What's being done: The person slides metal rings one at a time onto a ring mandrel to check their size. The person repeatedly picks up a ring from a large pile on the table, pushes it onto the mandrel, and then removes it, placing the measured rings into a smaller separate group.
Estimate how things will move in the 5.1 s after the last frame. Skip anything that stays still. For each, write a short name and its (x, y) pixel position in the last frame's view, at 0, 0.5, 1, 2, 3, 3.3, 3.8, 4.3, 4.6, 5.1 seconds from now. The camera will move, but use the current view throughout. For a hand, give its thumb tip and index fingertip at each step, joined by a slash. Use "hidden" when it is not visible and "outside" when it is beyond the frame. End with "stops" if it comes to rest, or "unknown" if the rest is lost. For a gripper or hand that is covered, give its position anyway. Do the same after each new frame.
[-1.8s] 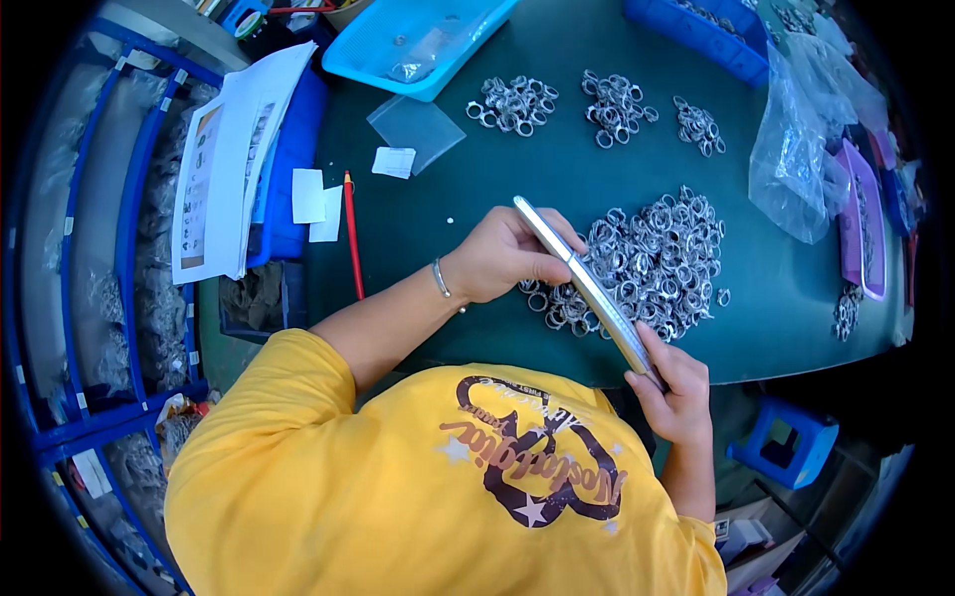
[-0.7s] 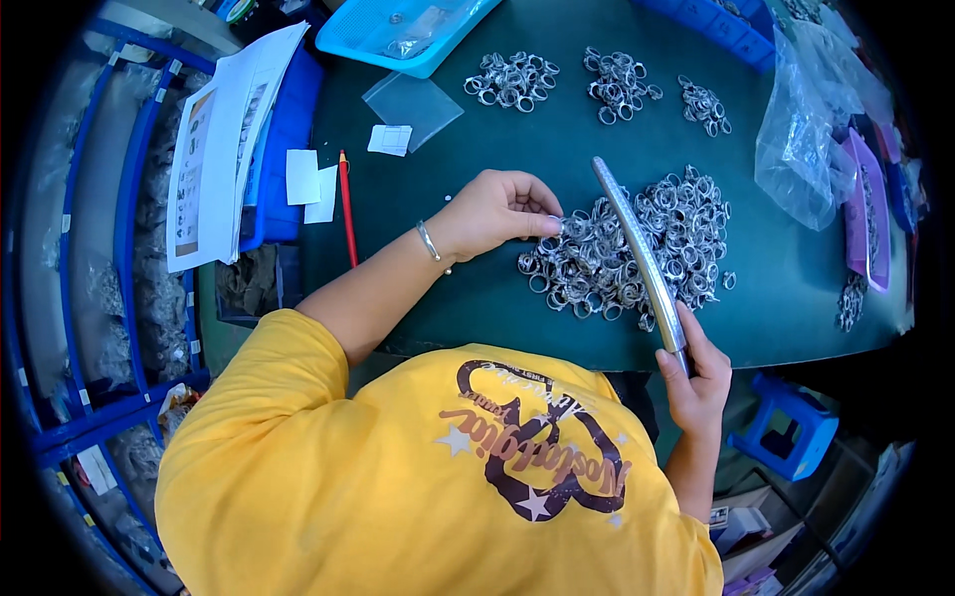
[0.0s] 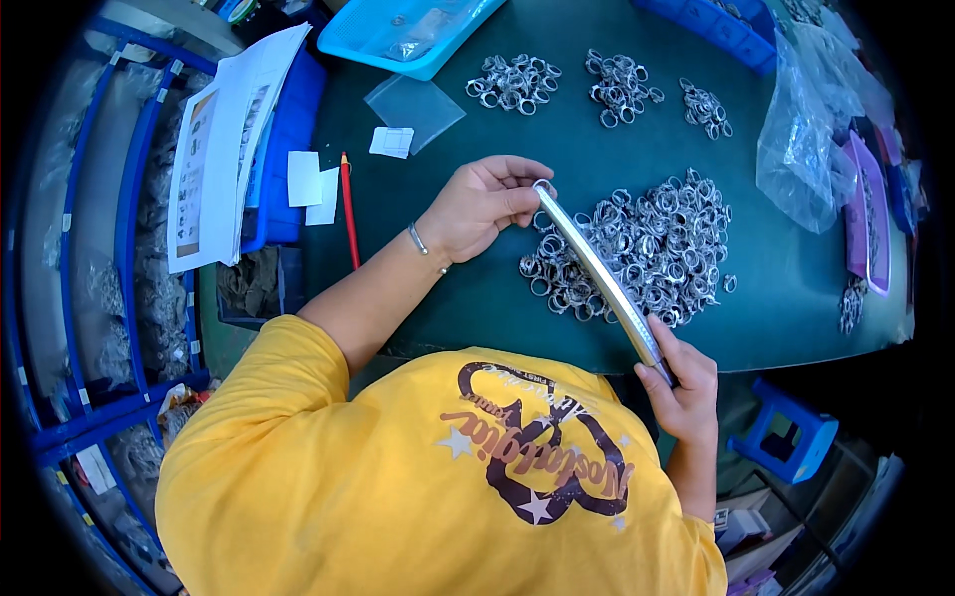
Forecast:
tapered metal ring mandrel: (609, 283) (581, 285) (695, 268) (621, 271) (602, 275) (660, 275) (705, 274) (661, 268) (650, 272) (650, 275)
silver metal ring: (543, 189) (562, 266) (581, 114) hidden hidden hidden hidden hidden hidden hidden
silver metal ring: hidden hidden hidden (555, 170) (597, 262) (608, 146) (592, 100) hidden hidden hidden
silver metal ring: hidden hidden hidden hidden hidden hidden (540, 231) (536, 233) (543, 211) (563, 194)
left hand: (533, 197)/(549, 175) (558, 295)/(575, 256) (590, 117)/(580, 96) (542, 169)/(559, 160) (588, 287)/(609, 252) (602, 149)/(613, 142) (583, 101)/(587, 88) (535, 232)/(538, 221) (542, 210)/(549, 203) (543, 190)/(549, 175)
right hand: (642, 368)/(655, 318) (627, 364)/(634, 316) (688, 361)/(715, 317) (646, 363)/(664, 316) (639, 360)/(652, 318) (669, 370)/(690, 320) (691, 363)/(713, 325) (665, 362)/(685, 316) stops

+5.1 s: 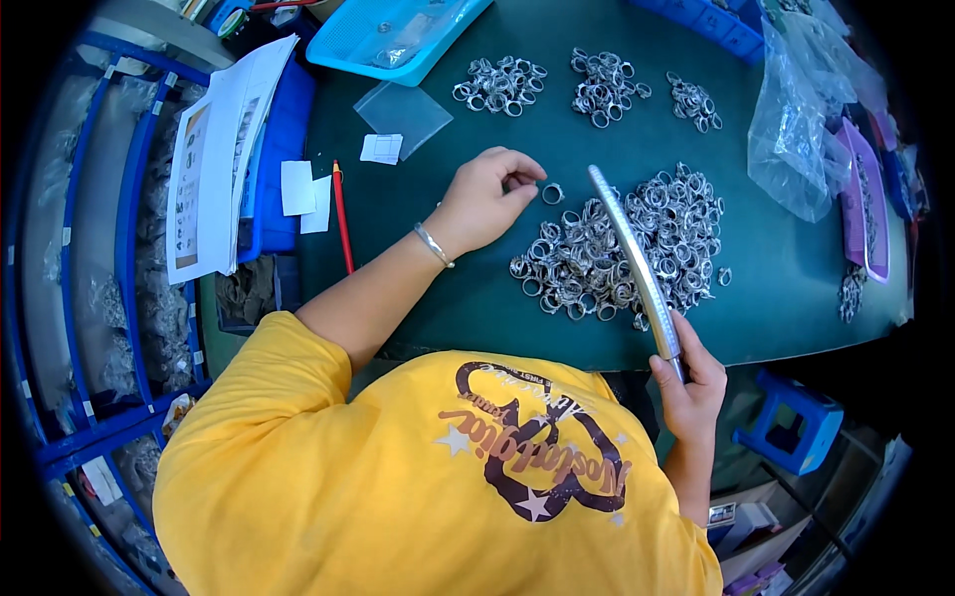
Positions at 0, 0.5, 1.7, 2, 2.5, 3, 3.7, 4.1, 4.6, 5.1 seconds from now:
tapered metal ring mandrel: (643, 271) (634, 271) (717, 210) (745, 201) (609, 267) (578, 268) (693, 254) (677, 251) (622, 280) (599, 274)
silver metal ring: (552, 194) (549, 169) (688, 122) (716, 120) hidden hidden hidden hidden hidden hidden
silver metal ring: hidden hidden (547, 234) (539, 247) (518, 173) (555, 245) (594, 90) hidden hidden hidden
silver metal ring: hidden hidden hidden hidden hidden hidden hidden (572, 227) (556, 180) (580, 248)
left hand: (532, 190)/(538, 175) (542, 160)/(555, 155) (534, 247)/(542, 229) (530, 247)/(530, 240) (500, 160)/(524, 161) (550, 259)/(561, 233) (595, 101)/(596, 83) (559, 231)/(560, 217) (539, 188)/(546, 173) (570, 258)/(579, 221)
right hand: (655, 360)/(677, 314) (651, 360)/(671, 314) (722, 271)/(723, 240) (757, 248)/(745, 222) (648, 361)/(659, 308) (628, 356)/(636, 303) (690, 353)/(711, 310) (681, 346)/(703, 304) (650, 370)/(663, 321) (640, 361)/(650, 311)

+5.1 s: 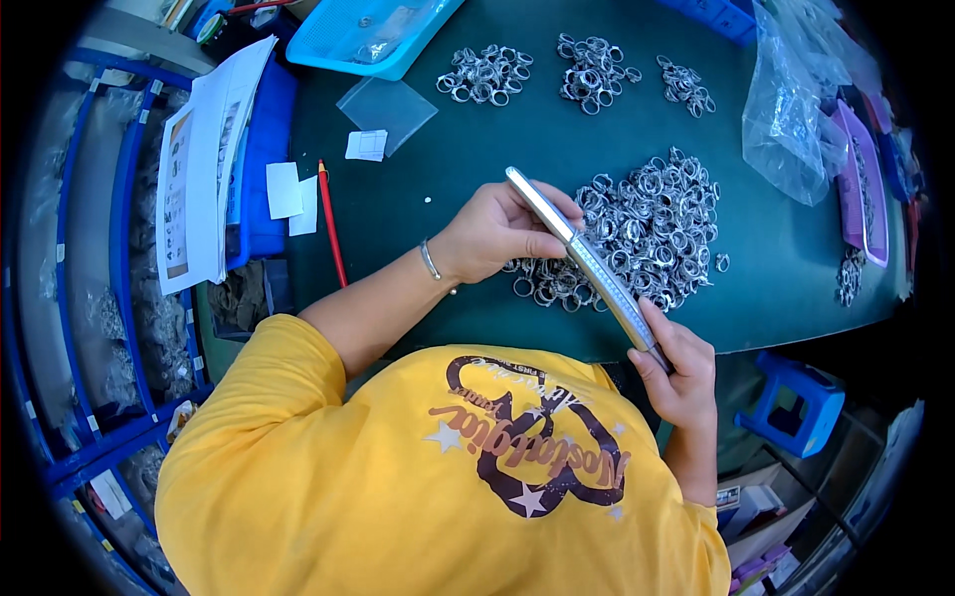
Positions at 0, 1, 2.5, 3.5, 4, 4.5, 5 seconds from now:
tapered metal ring mandrel: (592, 264) (678, 252) (692, 278) (633, 272) (609, 268) (672, 251) (673, 252)
silver metal ring: (536, 222) (536, 222) (568, 114) hidden hidden hidden hidden
silver metal ring: hidden hidden hidden (581, 176) (587, 232) (480, 63) hidden
left hand: (562, 249)/(570, 211) (539, 223)/(544, 206) (569, 122)/(565, 94) (567, 178)/(579, 164) (579, 246)/(593, 218) (497, 68)/(495, 57) (601, 159)/(606, 160)
right hand: (637, 352)/(646, 300) (681, 347)/(701, 304) (694, 373)/(710, 330) (655, 363)/(671, 314) (644, 364)/(657, 312) (677, 355)/(696, 308) (676, 356)/(695, 312)

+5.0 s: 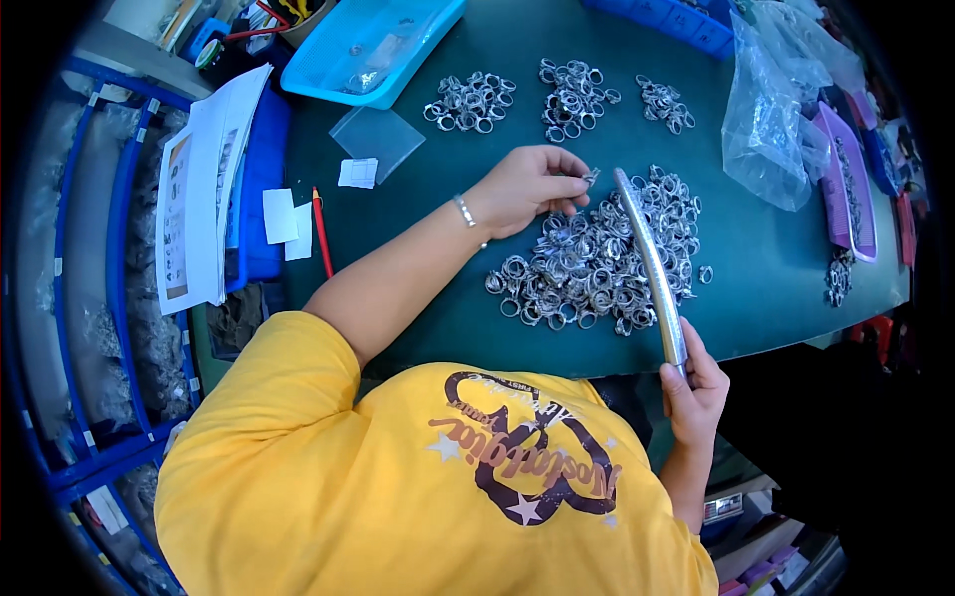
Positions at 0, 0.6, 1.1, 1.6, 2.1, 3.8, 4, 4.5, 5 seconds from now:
tapered metal ring mandrel: (657, 268) (610, 277) (649, 266) (650, 266) (602, 282) (700, 201) (608, 261) (565, 268) (629, 253)
silver metal ring: (589, 177) (585, 242) (465, 94) hidden hidden hidden hidden hidden hidden
silver metal ring: hidden hidden hidden (560, 217) (548, 208) (668, 111) hidden hidden hidden
silver metal ring: hidden hidden hidden hidden hidden (527, 196) (513, 170) (556, 259) (579, 175)
left hand: (583, 181)/(588, 182) (571, 252)/(584, 198) (473, 101)/(462, 82) (558, 220)/(555, 211) (548, 226)/(564, 199) (520, 200)/(530, 191) (498, 177)/(516, 156) (552, 286)/(560, 246) (560, 208)/(566, 171)
right hand: (662, 369)/(680, 325) (639, 368)/(655, 319) (659, 359)/(680, 313) (661, 355)/(682, 309) (638, 368)/(649, 318) (711, 275)/(709, 235) (652, 355)/(658, 302) (621, 352)/(622, 303) (660, 350)/(664, 296)

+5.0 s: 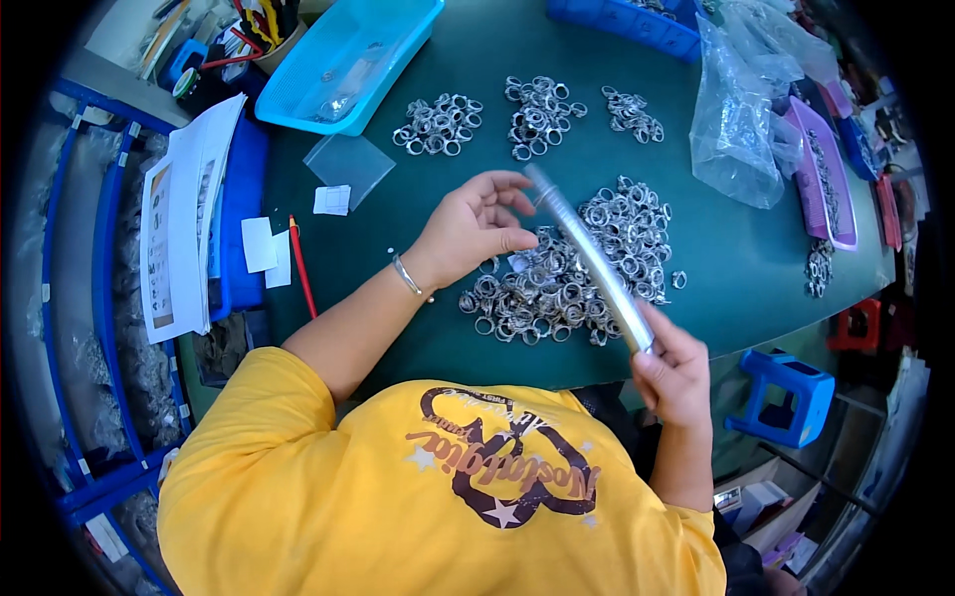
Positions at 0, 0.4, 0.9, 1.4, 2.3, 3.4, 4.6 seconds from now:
tapered metal ring mandrel: (600, 265) (689, 196) (588, 258) (556, 281) (634, 266) (583, 280) (590, 20)
silver metal ring: (546, 192) (652, 120) hidden hidden hidden hidden hidden
silver metal ring: hidden (515, 257) (492, 192) (514, 239) (502, 143) hidden hidden
silver metal ring: hidden hidden hidden hidden hidden (506, 185) (488, 203)
left hand: (528, 227)/(532, 190) (510, 262)/(509, 251) (467, 191)/(489, 187) (496, 241)/(499, 189) (512, 155)/(502, 132) (500, 197)/(506, 188) (487, 206)/(485, 201)
right hand: (635, 358)/(637, 305) (711, 245)/(699, 218) (629, 358)/(634, 308) (607, 367)/(609, 314) (656, 355)/(670, 306) (617, 360)/(630, 315) (603, 60)/(598, 44)

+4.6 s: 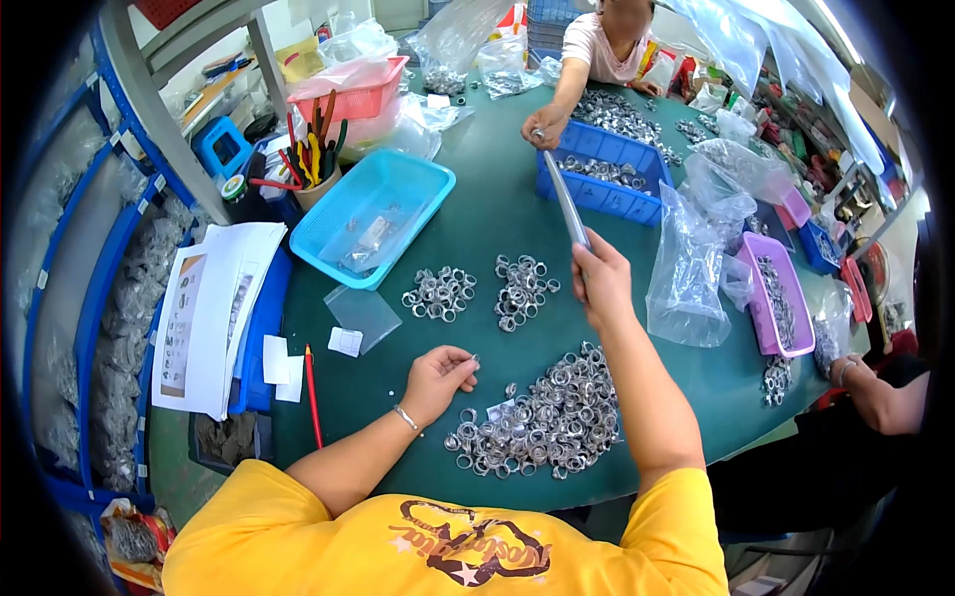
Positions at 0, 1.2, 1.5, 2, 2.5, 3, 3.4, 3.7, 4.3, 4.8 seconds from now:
tapered metal ring mandrel: (569, 209) (595, 183) (585, 191) (533, 357) (502, 428) (500, 437) (522, 422) (541, 411) (581, 423) (566, 425)
silver metal ring: (475, 362) (475, 365) (476, 363) (462, 344) (477, 400) (474, 414) (501, 400) (522, 385) (417, 296) hidden
left hand: (473, 364)/(472, 360) (472, 368)/(472, 364) (473, 367)/(475, 364) (448, 349)/(458, 338) (472, 408)/(482, 385) (467, 424)/(480, 403) (492, 410)/(501, 390) (516, 388)/(525, 365) (420, 305)/(419, 282) (507, 381)/(499, 379)
right hand: (575, 246)/(573, 229) (595, 194)/(589, 194) (585, 206)/(578, 208) (555, 434)/(560, 395) (542, 492)/(549, 452) (541, 499)/(544, 459) (559, 492)/(558, 456) (570, 481)/(572, 444) (609, 476)/(598, 451) (589, 488)/(589, 454)

